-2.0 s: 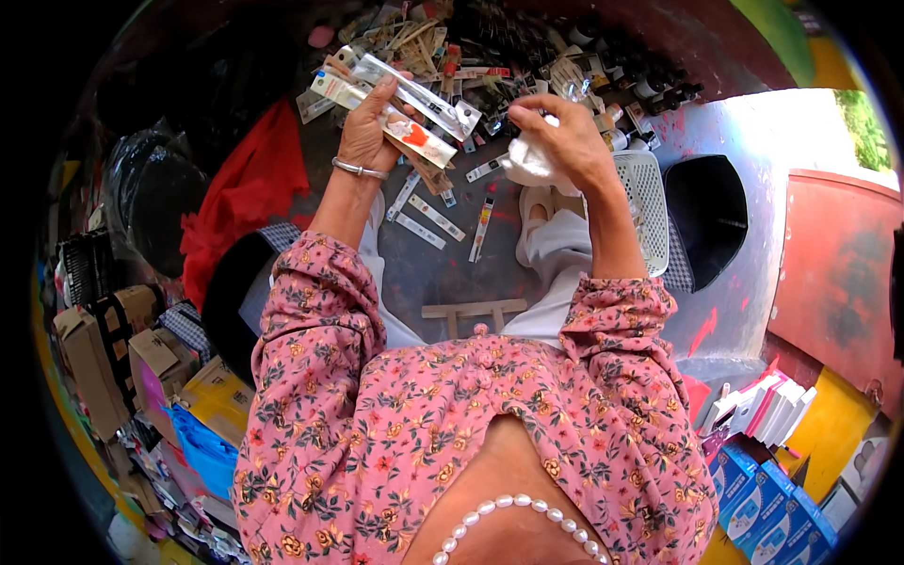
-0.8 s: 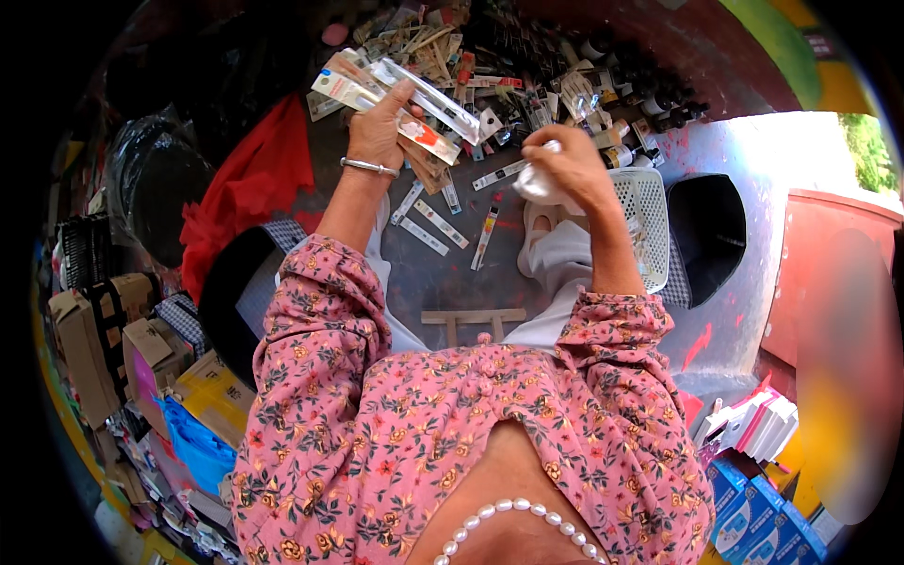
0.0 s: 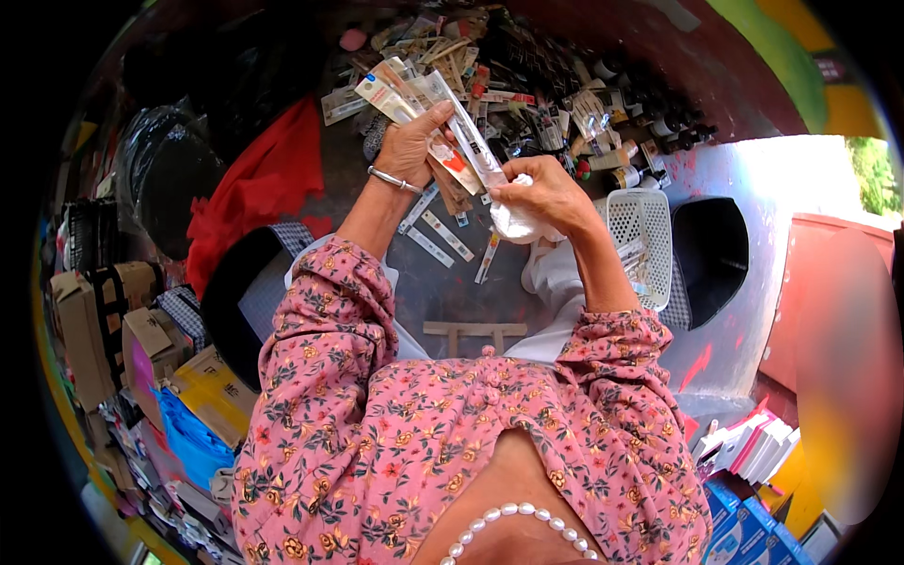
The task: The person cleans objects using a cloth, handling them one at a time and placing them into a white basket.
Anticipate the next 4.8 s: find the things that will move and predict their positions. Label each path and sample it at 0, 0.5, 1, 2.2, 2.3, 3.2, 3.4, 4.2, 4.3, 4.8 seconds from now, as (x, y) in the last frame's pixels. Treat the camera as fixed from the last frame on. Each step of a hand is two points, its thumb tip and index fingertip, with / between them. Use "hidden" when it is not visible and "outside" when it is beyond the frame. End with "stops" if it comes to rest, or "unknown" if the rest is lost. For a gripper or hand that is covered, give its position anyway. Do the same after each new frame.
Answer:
white cloth: (518, 219) (551, 196) (507, 220) (498, 231) (498, 231) (572, 161) (588, 164) (547, 202) (556, 197) (609, 223)
bunch of packaged cosmetic pencils: (428, 130) (444, 141) (433, 140) (473, 139) (473, 139) (484, 187) (480, 184) (486, 197) (481, 192) (475, 196)
left hand: (447, 105)/(446, 100) (460, 113)/(475, 105) (437, 103)/(447, 109) (490, 137)/(501, 125) (491, 138)/(501, 127) (496, 195)/(513, 181) (490, 184)/(507, 175) (497, 182)/(519, 181) (491, 164)/(512, 170) (489, 148)/(524, 171)
right hand: (495, 194)/(500, 193) (542, 144)/(541, 155) (490, 185)/(497, 194) (468, 185)/(484, 193) (469, 185)/(486, 193) (589, 123)/(587, 128) (604, 108)/(586, 116) (541, 139)/(543, 138) (554, 138)/(555, 139) (603, 148)/(599, 152)

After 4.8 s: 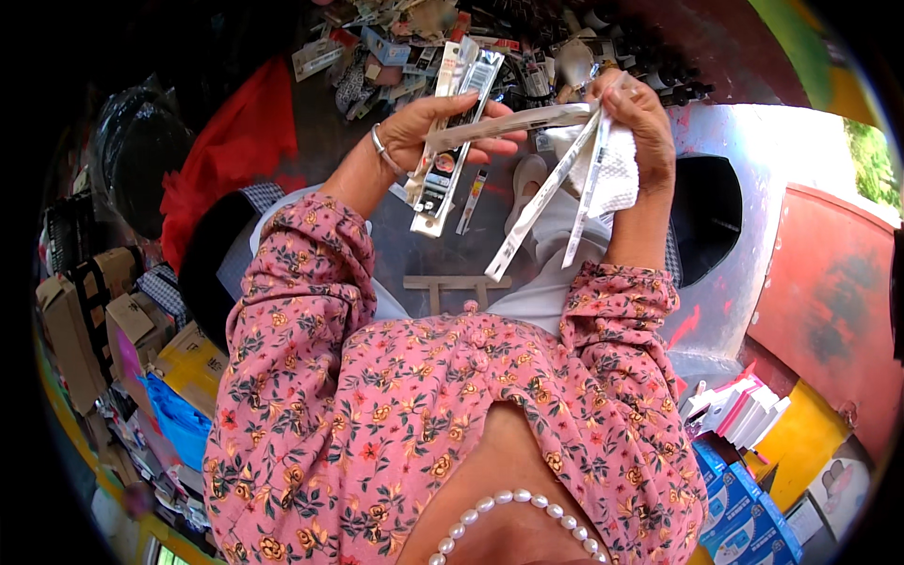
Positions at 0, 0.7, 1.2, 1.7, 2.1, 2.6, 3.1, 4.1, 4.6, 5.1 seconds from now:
white cloth: (607, 169) (546, 138) (549, 160) (617, 98) hidden hidden hidden (543, 117) (486, 188) (492, 195)
bunch of packaged cosmetic pencils: (455, 138) (466, 152) (470, 137) (438, 131) (450, 111) (441, 88) (430, 83) (462, 138) (439, 105) (453, 99)
left hand: (471, 86)/(510, 112) (483, 120)/(506, 131) (489, 152)/(499, 125) (459, 88)/(483, 99) (436, 80)/(467, 81) (392, 41)/(453, 32) (439, 61)/(466, 57) (480, 116)/(498, 117) (459, 69)/(473, 82) (447, 53)/(483, 78)
right hand: (603, 87)/(597, 92) (528, 83)/(540, 90) (530, 97)/(525, 103) (651, 68)/(654, 72) (469, 139)/(464, 130) (465, 140)/(459, 124) (458, 151)/(447, 136) (550, 61)/(541, 53) (434, 139)/(459, 156) (457, 149)/(460, 153)

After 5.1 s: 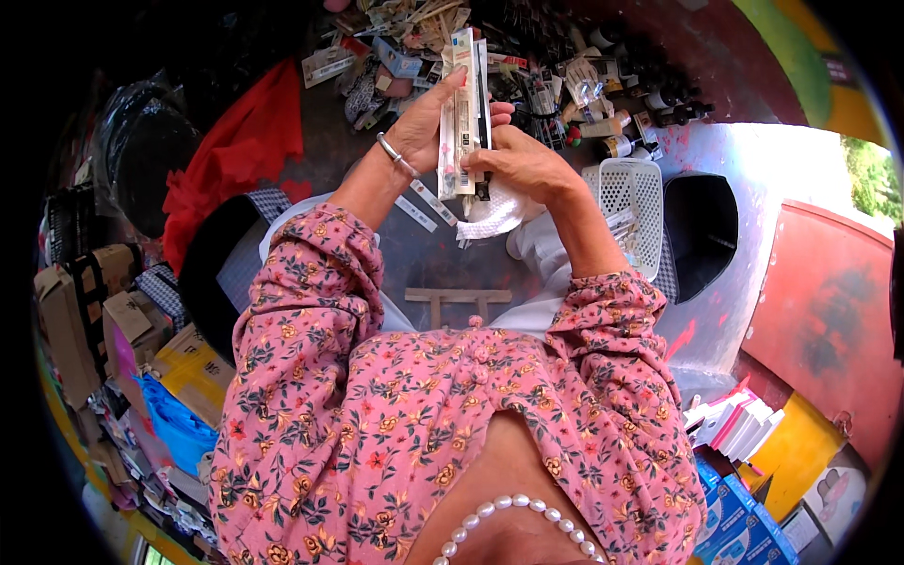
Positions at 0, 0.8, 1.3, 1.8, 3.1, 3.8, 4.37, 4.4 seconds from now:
white cloth: (497, 210) (477, 220) (451, 223) (644, 202) (587, 232) (584, 235) (536, 119) (512, 126)
bunch of packaged cosmetic pencils: (463, 116) (473, 122) (462, 135) (695, 167) (612, 201) (609, 199) (663, 225) (663, 225)
left hand: (460, 70)/(493, 96) (499, 106)/(491, 106) (432, 62)/(450, 72) (456, 70)/(487, 91) (450, 96)/(467, 115) (463, 116)/(471, 130) (510, 83)/(543, 125) (498, 72)/(533, 110)
right hand: (466, 165)/(468, 168) (446, 173)/(441, 159) (410, 174)/(414, 188) (662, 161)/(647, 159) (610, 203)/(603, 218) (588, 209)/(596, 216) (571, 122)/(561, 112) (531, 127)/(522, 112)

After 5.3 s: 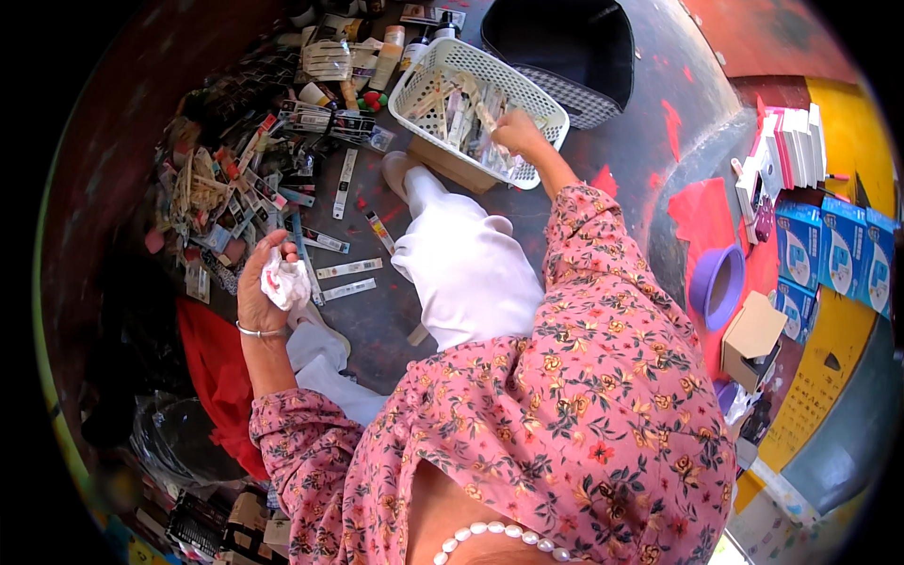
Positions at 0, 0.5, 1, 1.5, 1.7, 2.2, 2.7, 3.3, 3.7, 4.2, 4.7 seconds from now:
white cloth: (285, 282) (286, 284) (293, 283) (297, 286) (296, 290) (298, 293) (299, 297) (305, 301) (303, 300) (302, 298) (288, 296)
bunch of packaged cosmetic pencils: (470, 116) (471, 118) (471, 118) (471, 118) (471, 118) (466, 118) (471, 125) (475, 122) (485, 121) stops
left hand: (263, 246)/(280, 233) (266, 246)/(283, 236) (274, 244)/(289, 237) (276, 247)/(293, 240) (277, 248)/(292, 242) (278, 254)/(293, 248) (278, 258)/(292, 251) (284, 261)/(297, 256) (284, 261)/(297, 256) (282, 259)/(296, 253) (264, 259)/(279, 250)
right hand: (490, 134)/(496, 138) (508, 151)/(508, 157) (520, 136)/(523, 145) (501, 141)/(512, 152) (496, 127)/(509, 129) (480, 127)/(476, 122) (453, 125)/(453, 123) (458, 122)/(459, 118) (467, 115)/(461, 107) (486, 142)/(490, 114) (499, 139)/(518, 136)

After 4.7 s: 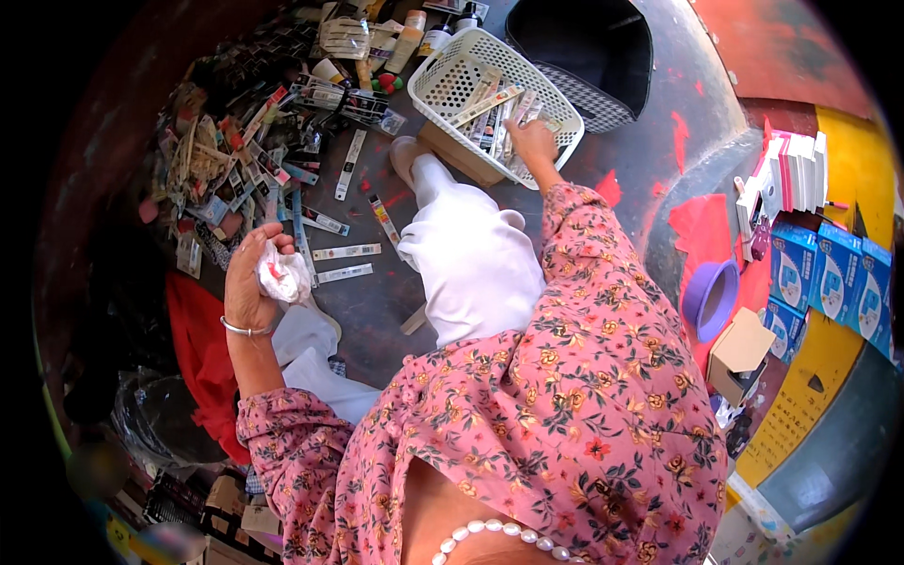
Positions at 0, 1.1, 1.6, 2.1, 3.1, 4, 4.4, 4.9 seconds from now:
white cloth: (282, 274) (295, 279) (244, 259) (229, 253) (238, 347) (237, 329) stops
bunch of packaged cosmetic pencils: (497, 114) (495, 115) (472, 108) stops
slim blue pencil packet: (298, 219) (298, 219) (298, 219) (298, 219) (321, 215) (311, 203) stops
left hand: (260, 234)/(276, 226) (274, 234)/(290, 228) (208, 243)/(220, 231) (178, 253)/(198, 239) (202, 332)/(207, 314) (205, 306)/(213, 293) stops
right hand: (508, 133)/(527, 131) (505, 128)/(520, 131) (515, 110)/(537, 117) (201, 231)/(234, 227) (343, 229)/(346, 221) (362, 165)/(346, 165) (366, 168)/(362, 169) (372, 162)/(366, 161)

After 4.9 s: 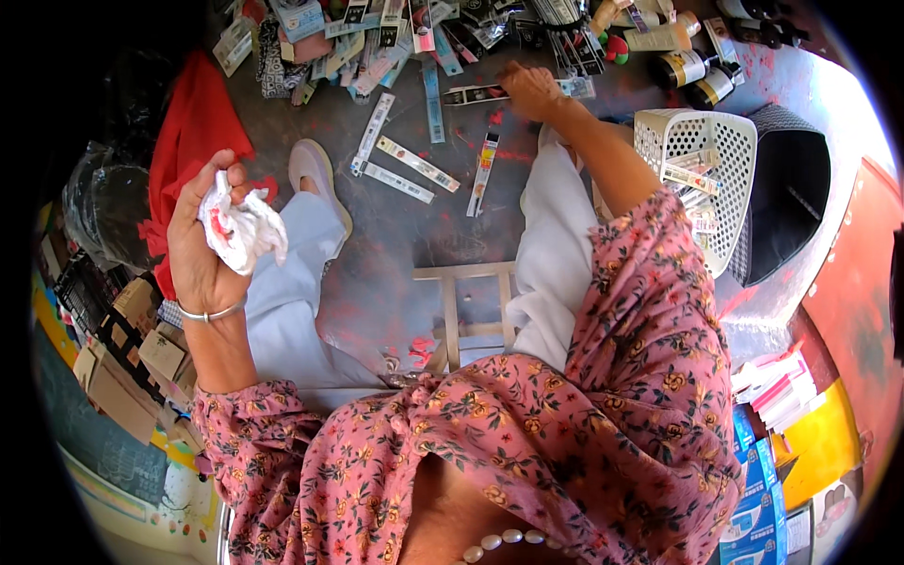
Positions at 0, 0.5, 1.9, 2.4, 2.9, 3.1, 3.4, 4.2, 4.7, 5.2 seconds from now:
white cloth: (240, 226) (241, 235) (230, 238) (220, 249) (229, 230) (237, 227) (241, 214) (244, 222) (300, 200) (356, 185)
slim white pencil packet: (398, 182) (398, 182) (398, 182) (415, 193) (444, 215) (491, 194) (482, 172) (482, 113) (383, 116) (270, 188)
slim cream printed pencil packet: (418, 164) (418, 164) (405, 151) (405, 180) (446, 211) (492, 192) (483, 171) (486, 105) (414, 95) (306, 144)
yellow and black pencil packet: (483, 172) (483, 172) (483, 172) (483, 172) (483, 172) (483, 172) (480, 169) (485, 106) (422, 90) (334, 115)
white pencil packet with black label: (494, 92) (435, 101) (412, 159) (406, 185) (445, 214) (492, 194) (485, 172) (484, 106) (390, 111) (278, 176)
slim pale gray pencil packet: (371, 134) (371, 134) (393, 158) (409, 185) (446, 214) (493, 194) (486, 172) (486, 109) (425, 88) (328, 121)
slim blue pencil packet: (434, 100) (434, 100) hidden (419, 191) (462, 187) (500, 167) (491, 152) (477, 106) (222, 260) (215, 373)
slim black pencil packet: (480, 95) (426, 114) (399, 156) (389, 186) (427, 242) (488, 229) (479, 206) (484, 106) (417, 68) (299, 87)
left hand: (205, 168)/(227, 150) (202, 176)/(227, 157) (190, 186)/(207, 164) (179, 197)/(190, 176) (191, 176)/(205, 157) (199, 174)/(213, 153) (205, 161)/(220, 144) (209, 167)/(225, 149) (286, 128)/(317, 102) (347, 103)/(407, 67)
right hand: (512, 92)/(507, 85) (439, 102)/(436, 96) (427, 162)/(427, 157) (407, 184)/(411, 177) (454, 224)/(449, 215) (493, 205)/(490, 199) (481, 178)/(481, 171) (505, 132)/(506, 128) (410, 109)/(419, 97) (353, 176)/(354, 124)

